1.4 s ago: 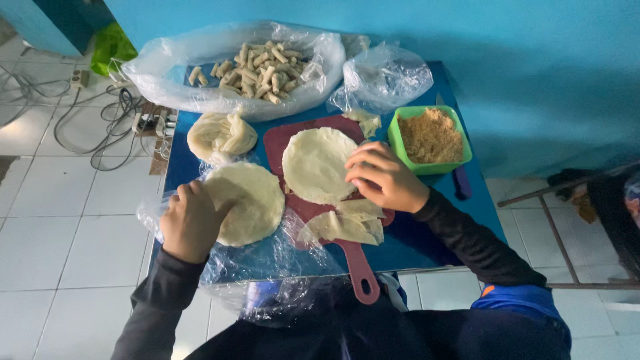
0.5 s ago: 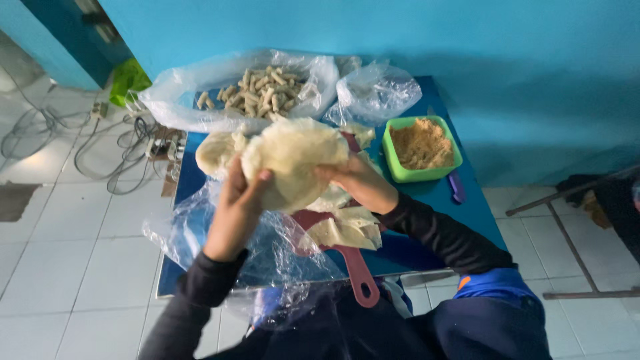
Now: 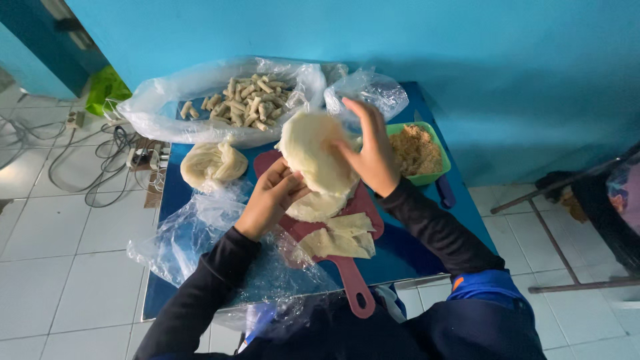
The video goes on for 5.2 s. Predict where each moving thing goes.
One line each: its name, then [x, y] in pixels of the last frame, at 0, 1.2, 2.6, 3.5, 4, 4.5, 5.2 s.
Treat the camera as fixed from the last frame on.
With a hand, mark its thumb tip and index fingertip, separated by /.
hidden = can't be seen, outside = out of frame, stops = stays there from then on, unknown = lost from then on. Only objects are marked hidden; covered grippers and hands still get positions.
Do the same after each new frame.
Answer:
stack of round spring roll wrappers: [317, 153] [301, 174] [276, 173] [229, 152] [234, 153] [267, 148] [299, 160]
single thin round wrapper: hidden hidden [350, 155] [310, 182] [310, 184] [313, 195] [313, 195]
left hand: [297, 174]/[306, 161] [315, 194]/[315, 185] [239, 172]/[245, 144] [191, 160]/[191, 131] [197, 159]/[201, 134] [245, 155]/[258, 131] [298, 188]/[300, 159]
right hand: [338, 142]/[347, 104] [318, 184]/[315, 177] [358, 126]/[357, 121] [306, 196]/[299, 187] [313, 205]/[313, 198] [348, 140]/[342, 133] [312, 204]/[314, 177]

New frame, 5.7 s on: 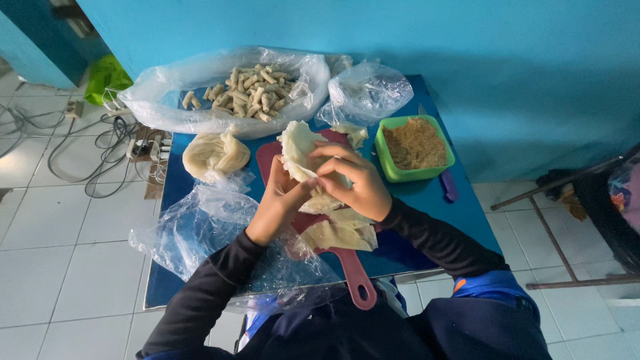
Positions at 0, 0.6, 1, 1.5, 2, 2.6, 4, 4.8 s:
stack of round spring roll wrappers: [301, 151] [301, 152] [303, 161] [315, 160] [309, 173] [332, 194] [313, 192] [322, 206]
single thin round wrapper: hidden hidden [320, 161] [324, 163] [328, 165] hidden [338, 188] [336, 190]
left hand: [311, 182]/[303, 159] [303, 180]/[302, 154] [300, 173]/[296, 162] [315, 191]/[310, 156] [296, 173]/[297, 159] [321, 200]/[320, 179] [297, 175]/[305, 165] [302, 199]/[315, 171]
right hand: [320, 182]/[324, 177] [323, 172]/[327, 165] [333, 165]/[341, 160] [321, 172]/[334, 157] [336, 157]/[340, 151] [324, 178]/[331, 173] [328, 160]/[335, 153] [319, 180]/[319, 169]

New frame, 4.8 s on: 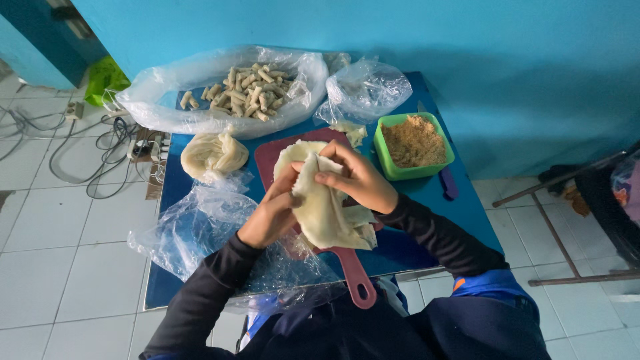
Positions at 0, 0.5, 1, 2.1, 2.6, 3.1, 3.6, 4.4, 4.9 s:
stack of round spring roll wrappers: [322, 205] [321, 207] [294, 175] [250, 167] [234, 160] [238, 163] [241, 166] stops
single thin round wrapper: [336, 189] [335, 190] [328, 165] [357, 152] [318, 114] [316, 173] stops
left hand: [302, 198]/[314, 170] [301, 181]/[307, 178] [256, 171]/[261, 166] [204, 159]/[211, 156] [191, 158]/[200, 149] [195, 159]/[206, 148] [202, 157]/[207, 150] [211, 157]/[215, 146] [206, 158]/[212, 147]
right hand: [319, 179]/[318, 167] [325, 172]/[328, 165] [350, 162]/[338, 143] [363, 134]/[350, 122] [323, 133]/[318, 126] [304, 191]/[307, 183] [303, 212]/[305, 199] [329, 157]/[333, 148] [299, 206]/[302, 188]

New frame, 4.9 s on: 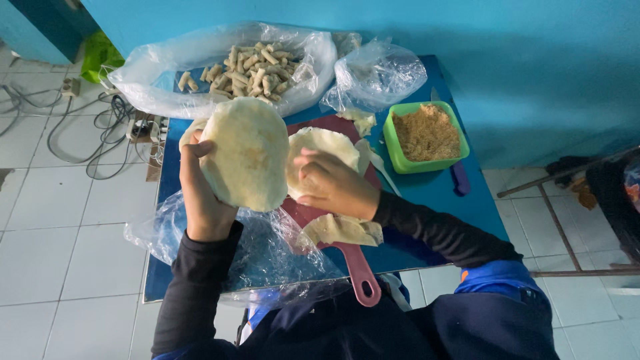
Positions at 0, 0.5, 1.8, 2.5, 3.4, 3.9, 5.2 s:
stack of round spring roll wrappers: [245, 153] [242, 152] [270, 151] [301, 139] stops
single thin round wrapper: [323, 165] [323, 166] [324, 183] stops
left hand: [205, 146]/[212, 134] [205, 145]/[210, 134] [231, 135]/[252, 122] [288, 160]/[300, 136] [308, 174]/[303, 134] [304, 163]/[309, 143] [304, 166]/[297, 139]
right hand: [302, 196]/[305, 178] [299, 188]/[302, 183] [313, 173]/[313, 126] [330, 150]/[330, 135] [321, 142]/[322, 140] [311, 159]/[310, 154] [306, 167]/[304, 151]

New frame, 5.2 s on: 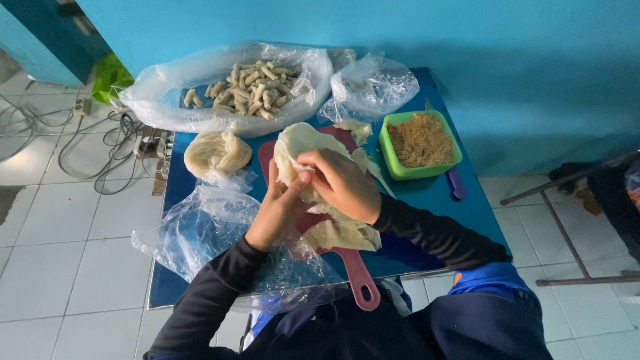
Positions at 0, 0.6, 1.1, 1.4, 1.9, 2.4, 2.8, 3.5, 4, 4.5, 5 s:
stack of round spring roll wrappers: [301, 153] [287, 157] [280, 158] [297, 165] [298, 172] [321, 193] [315, 200] [296, 229] [250, 167] stops
single thin round wrapper: hidden hidden [299, 151] [321, 147] [318, 156] [345, 160] [356, 147] [378, 131] [349, 123] [318, 173] [318, 172]
left hand: [304, 176]/[297, 150] [296, 179]/[279, 151] [296, 175]/[265, 149] [293, 176]/[284, 147] [319, 189]/[304, 152] [308, 196]/[316, 175] [293, 199]/[310, 183] [292, 195]/[301, 205] [220, 154]/[241, 152] [214, 157]/[239, 151] [216, 155]/[241, 146]
right hand: [306, 176]/[303, 160] [305, 193]/[306, 153] [308, 173]/[318, 163] [336, 128]/[338, 126] [323, 152]/[325, 142] [344, 127]/[347, 117] [364, 102]/[370, 94] [382, 104]/[382, 96] [354, 93]/[349, 86] [308, 199]/[307, 179] [315, 199]/[315, 189]

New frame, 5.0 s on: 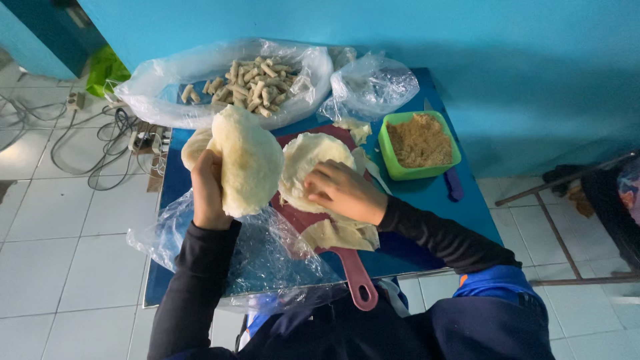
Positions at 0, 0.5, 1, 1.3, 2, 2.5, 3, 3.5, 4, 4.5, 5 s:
stack of round spring roll wrappers: [246, 162] [248, 161] [247, 161] [248, 163] [254, 161] [275, 146] [289, 145] [291, 146] [291, 147] [291, 148] [298, 154]
single thin round wrapper: [316, 171] [316, 173] [316, 174] [314, 174] [316, 185] stops
left hand: [214, 152]/[239, 144] [216, 150]/[240, 140] [215, 151]/[240, 141] [217, 151]/[242, 142] [225, 151]/[245, 142] [255, 154]/[258, 124] [283, 175]/[281, 133] [295, 177]/[284, 135] [291, 184]/[280, 135] [302, 180]/[285, 138] [301, 185]/[292, 145]
right hand: [313, 198]/[313, 187] [309, 200]/[312, 194] [330, 143]/[326, 137] [317, 202]/[321, 192] [300, 188]/[290, 155] [315, 158]/[305, 133] [307, 177]/[310, 165] [312, 173]/[312, 166] [309, 187]/[309, 171] [306, 183]/[308, 170] [312, 173]/[316, 168]

